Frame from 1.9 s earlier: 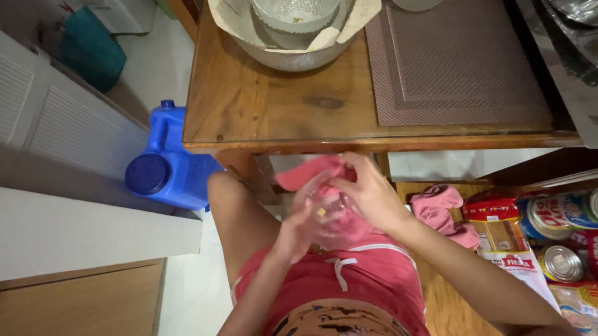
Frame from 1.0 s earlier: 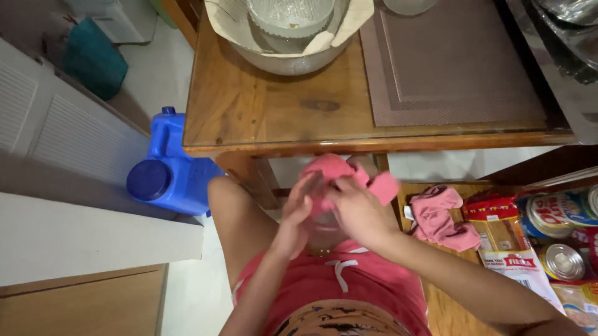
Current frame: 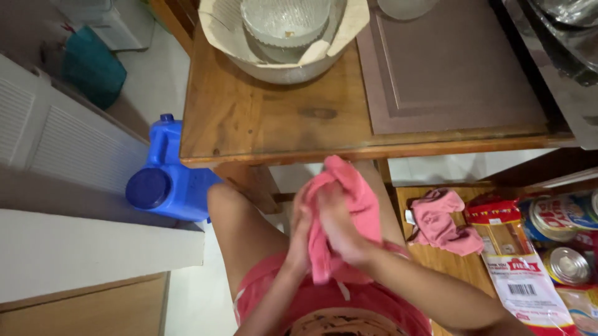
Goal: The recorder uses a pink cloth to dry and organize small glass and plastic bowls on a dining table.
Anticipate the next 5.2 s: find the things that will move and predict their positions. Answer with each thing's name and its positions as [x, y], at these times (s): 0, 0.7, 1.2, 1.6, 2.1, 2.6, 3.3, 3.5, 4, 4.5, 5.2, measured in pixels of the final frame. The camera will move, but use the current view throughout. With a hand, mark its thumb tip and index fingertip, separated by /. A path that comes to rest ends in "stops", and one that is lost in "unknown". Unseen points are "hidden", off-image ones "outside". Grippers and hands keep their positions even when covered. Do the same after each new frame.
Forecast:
pink drying cloth: [353, 210] [341, 192] [337, 265] [371, 146] [355, 110] [349, 110] [383, 102] [385, 101] [403, 92] [469, 120] [370, 193]
small clear glass bowl: [322, 213] [305, 215] [313, 173] [316, 35] [289, 4] [285, 15] outside outside stops
small clear glass bowl: hidden hidden outside outside outside outside outside outside outside [375, 111] [343, 197]
left hand: [302, 206]/[308, 182] [257, 203]/[285, 177] [296, 218]/[269, 170] [287, 53]/[269, 29] outside [256, 17]/[246, 26] [309, 16]/outside [336, 18]/[336, 11] [368, 28]/outside [333, 113]/[345, 82] [323, 181]/[342, 153]
right hand: [323, 192]/[314, 184] [360, 245]/[341, 231] [337, 198]/[328, 181] [372, 37]/[370, 61] outside [328, 2]/[334, 5] outside outside outside [509, 110]/[523, 93] [338, 209]/[352, 170]

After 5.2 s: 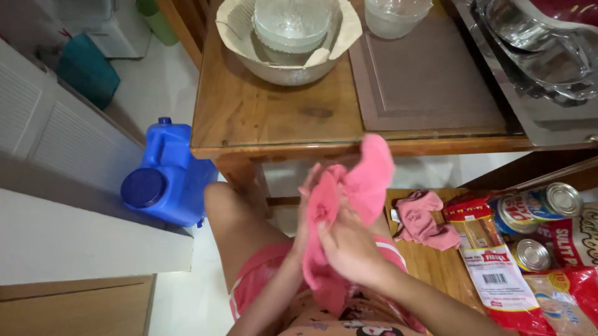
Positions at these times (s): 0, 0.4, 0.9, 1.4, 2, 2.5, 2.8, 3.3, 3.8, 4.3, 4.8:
pink drying cloth: [346, 201] [325, 208] [325, 208] [334, 219] [348, 202] [322, 212] [337, 247] [362, 225] [331, 224] [328, 211] [334, 202]
small clear glass bowl: [322, 205] [309, 208] [315, 199] [325, 203] [315, 218] [308, 208] [324, 215] [325, 210] [324, 202] [320, 206] [316, 205]
left hand: [303, 190]/[321, 165] [278, 205]/[290, 181] [278, 196]/[291, 180] [292, 209]/[296, 185] [280, 208]/[292, 191] [268, 200]/[297, 191] [312, 210]/[300, 191] [299, 209]/[308, 217] [308, 203]/[317, 211] [301, 203]/[313, 198] [292, 211]/[300, 211]
right hand: [317, 216]/[330, 180] [321, 223]/[312, 205] [310, 229]/[316, 227] [294, 227]/[283, 219] [323, 242]/[320, 234] [304, 257]/[301, 229] [354, 206]/[350, 214] [392, 200]/[372, 192] [344, 183]/[340, 179] [325, 212]/[327, 197] [314, 238]/[315, 213]

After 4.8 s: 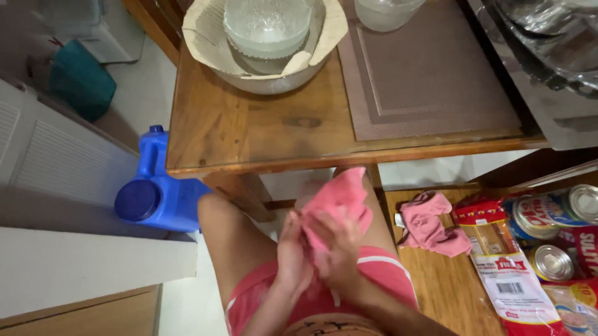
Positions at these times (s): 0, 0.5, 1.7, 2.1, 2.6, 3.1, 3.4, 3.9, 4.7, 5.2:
pink drying cloth: [338, 205] [370, 250] [368, 202] [370, 206] [354, 215] [394, 205] [340, 196] [348, 202] [347, 201] [346, 209]
small clear glass bowl: [320, 207] [341, 227] [320, 219] [304, 213] [315, 218] [311, 216] [326, 217] [331, 223] [333, 219] [332, 232]
left hand: [294, 215]/[303, 214] [278, 202]/[289, 188] [295, 208]/[321, 208] [272, 204]/[290, 197] [282, 210]/[304, 201] [276, 208]/[296, 199] [314, 209]/[316, 192] [317, 214]/[321, 201] [312, 218]/[309, 198] [316, 225]/[316, 204]
right hand: [317, 243]/[317, 216] [384, 190]/[374, 187] [405, 206]/[390, 200] [416, 174]/[394, 160] [399, 197]/[389, 196] [423, 217]/[406, 175] [343, 214]/[362, 186] [334, 210]/[339, 203] [323, 231]/[326, 222] [324, 217]/[332, 197]

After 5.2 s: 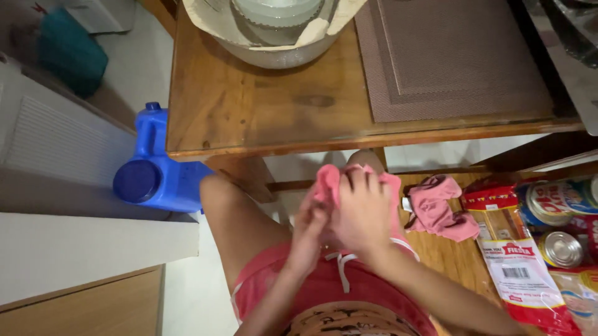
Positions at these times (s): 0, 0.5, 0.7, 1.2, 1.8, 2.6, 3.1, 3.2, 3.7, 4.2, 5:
pink drying cloth: [353, 191] [371, 183] [366, 183] [378, 182] [379, 176] [391, 199] [337, 189] [343, 196] [361, 205] [384, 198] [380, 199]
small clear glass bowl: [336, 215] [342, 220] [339, 208] [327, 203] [314, 203] [314, 188] [349, 224] [344, 221] [330, 210] [341, 201] [324, 192]
left hand: [320, 208]/[319, 186] [332, 218]/[324, 187] [331, 209]/[317, 180] [293, 197]/[304, 178] [289, 197]/[290, 179] [272, 191]/[287, 167] [326, 225]/[337, 217] [320, 212]/[328, 192] [310, 213]/[312, 201] [325, 209]/[305, 191] [337, 183]/[286, 158]
right hand: [329, 200]/[339, 179] [346, 234]/[348, 221] [342, 214]/[334, 193] [363, 185]/[358, 179] [371, 215]/[378, 209] [421, 208]/[392, 206] [387, 203]/[398, 182] [397, 190]/[377, 177] [376, 229]/[357, 219] [376, 202]/[378, 192] [359, 209]/[361, 203]

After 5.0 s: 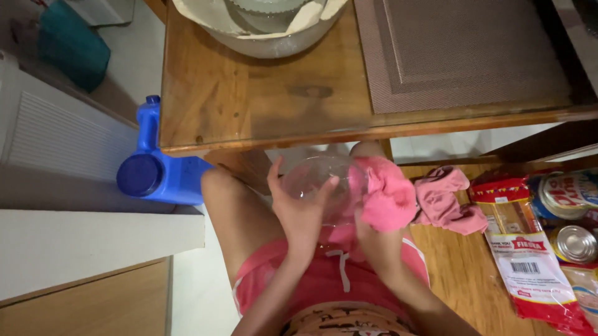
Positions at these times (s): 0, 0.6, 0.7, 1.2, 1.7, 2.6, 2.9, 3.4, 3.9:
pink drying cloth: [381, 198] [374, 201] [374, 201] [368, 203] [371, 201] [334, 241] [361, 208] [362, 191] [372, 169]
small clear glass bowl: [322, 191] [318, 190] [317, 190] [309, 191] [312, 189] [301, 208] [319, 194] [330, 202] [309, 169]
left hand: [334, 182]/[281, 157] [330, 180]/[248, 159] [325, 183]/[251, 156] [325, 184]/[248, 155] [311, 186]/[249, 154] [291, 199]/[282, 195] [293, 208]/[274, 185] [302, 186]/[304, 167] [266, 154]/[275, 132]
right hand: [360, 208]/[362, 202] [348, 212]/[349, 210] [348, 211]/[350, 210] [342, 217]/[344, 208] [345, 211]/[348, 205] [349, 190]/[313, 195] [347, 201]/[352, 187] [328, 212]/[330, 201] [351, 209]/[361, 174]

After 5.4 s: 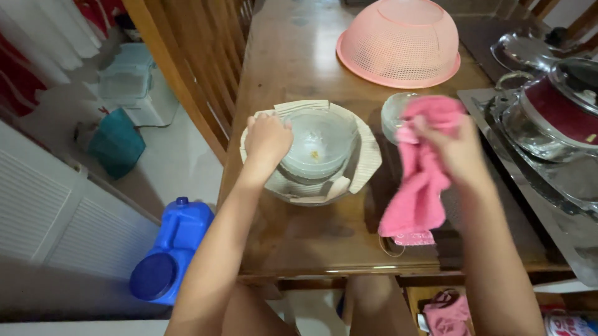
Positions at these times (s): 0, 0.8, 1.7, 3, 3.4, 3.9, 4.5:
pink drying cloth: [422, 173] [429, 186] [450, 226] outside outside outside outside
small clear glass bowl: [317, 141] [313, 132] [291, 137] stops
small clear glass bowl: [398, 116] [409, 108] [442, 146] outside outside [309, 335] [308, 325]
left hand: [288, 123]/[276, 119] [357, 151]/[355, 135] [386, 186]/[389, 174] outside outside outside/[282, 325] outside/[290, 308]
right hand: [416, 123]/[412, 116] [426, 135]/[419, 122] [473, 204]/[470, 186] outside outside outside/[427, 324] outside

